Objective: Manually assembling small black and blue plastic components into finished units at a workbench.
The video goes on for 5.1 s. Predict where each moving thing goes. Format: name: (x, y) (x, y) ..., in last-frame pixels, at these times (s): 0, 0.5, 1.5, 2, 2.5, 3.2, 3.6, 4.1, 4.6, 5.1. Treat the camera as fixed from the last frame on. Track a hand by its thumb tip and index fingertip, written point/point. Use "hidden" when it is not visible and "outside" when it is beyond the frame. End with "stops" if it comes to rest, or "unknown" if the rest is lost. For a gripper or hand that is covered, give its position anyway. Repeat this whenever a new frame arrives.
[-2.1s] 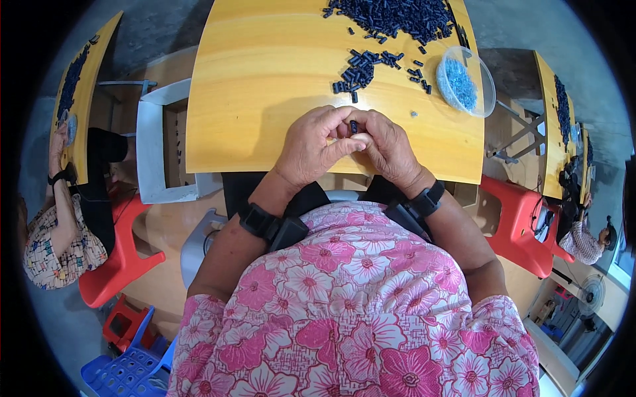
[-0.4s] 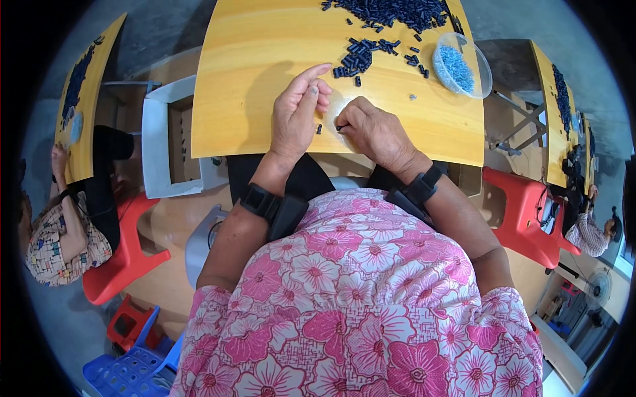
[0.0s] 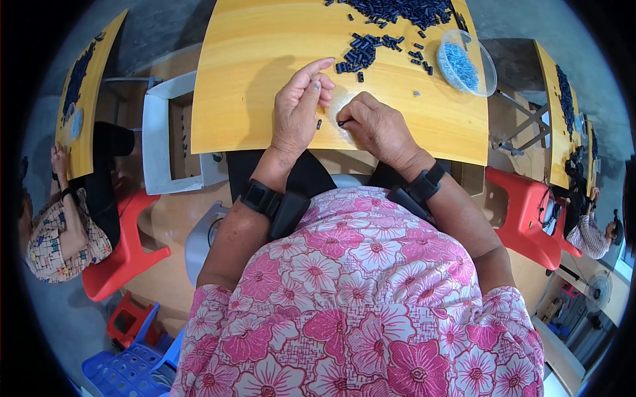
small black plastic shell: (342, 123) (340, 117) (352, 111) (361, 101) (355, 99) (320, 74) (320, 76) (332, 82) (337, 87) (355, 100)
small black plastic clip piece: (319, 124) (319, 124) (319, 124) (319, 124) (319, 124) (319, 124) hidden hidden hidden (369, 94)
left hand: (319, 80)/(330, 63) (317, 81)/(331, 61) (325, 83)/(333, 62) (345, 103)/(350, 88) (350, 104)/(351, 95) (321, 81)/(320, 74) (320, 80)/(322, 74) (329, 87)/(331, 82) (336, 92)/(339, 89) (347, 103)/(347, 99)
right hand: (348, 126)/(345, 118) (351, 128)/(346, 110) (355, 116)/(353, 109) (365, 102)/(358, 99) (362, 100)/(360, 98) (341, 118)/(333, 108) (324, 133)/(320, 125) (348, 125)/(344, 120) (366, 117)/(363, 107) (376, 93)/(375, 80)

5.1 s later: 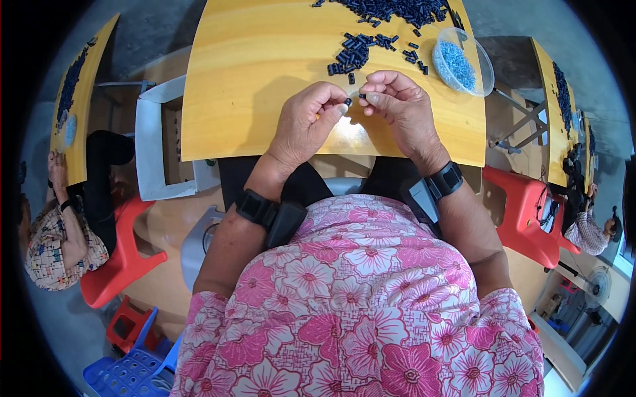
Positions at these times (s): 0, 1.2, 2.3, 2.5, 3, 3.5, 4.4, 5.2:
small black plastic clip piece: (363, 96) (354, 103) (348, 93) (345, 92) (345, 92) hidden hidden hidden
right hand: (370, 95)/(369, 82) (362, 103)/(354, 91) (360, 95)/(350, 79) (361, 94)/(349, 81) (351, 95)/(340, 85) (349, 92)/(341, 86) stops

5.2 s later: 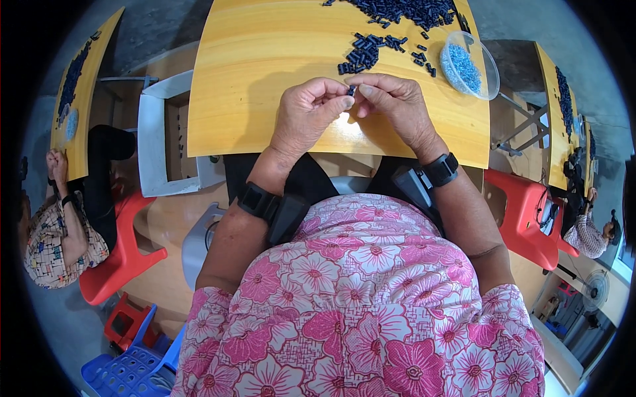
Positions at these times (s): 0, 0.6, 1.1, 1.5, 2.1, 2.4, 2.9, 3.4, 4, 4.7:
small black plastic shell: (351, 91) (353, 93) (352, 95) (352, 94) (356, 98) (357, 100) (359, 104) stops
left hand: (348, 100)/(347, 95) (348, 102)/(348, 97) (349, 102)/(350, 98) (350, 102)/(350, 98) (351, 105)/(354, 96) (351, 107)/(354, 96) (371, 116)/(362, 89) (373, 122)/(363, 96) (370, 126)/(364, 98) (365, 117)/(363, 87)
right hand: (361, 88)/(348, 84) (358, 81)/(353, 109) (358, 91)/(347, 86) (358, 91)/(348, 86) (359, 88)/(353, 110) (362, 93)/(353, 111) (363, 109)/(355, 104) (359, 114)/(354, 102) (357, 120)/(353, 107) (364, 115)/(360, 103)

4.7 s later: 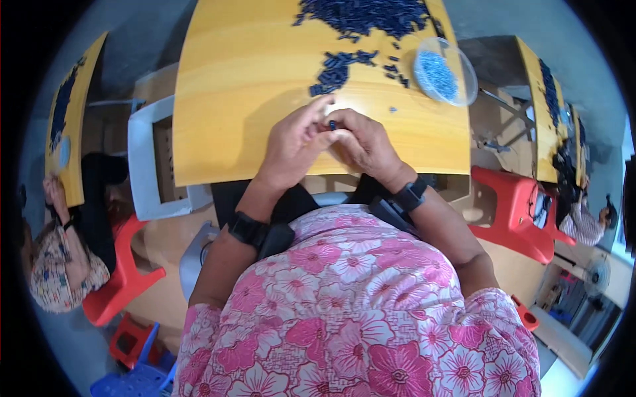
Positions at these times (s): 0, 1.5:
small black plastic shell: (333, 125) (330, 97)
left hand: (337, 135)/(333, 105) (326, 136)/(326, 134)
right hand: (336, 134)/(331, 122) (331, 108)/(343, 100)

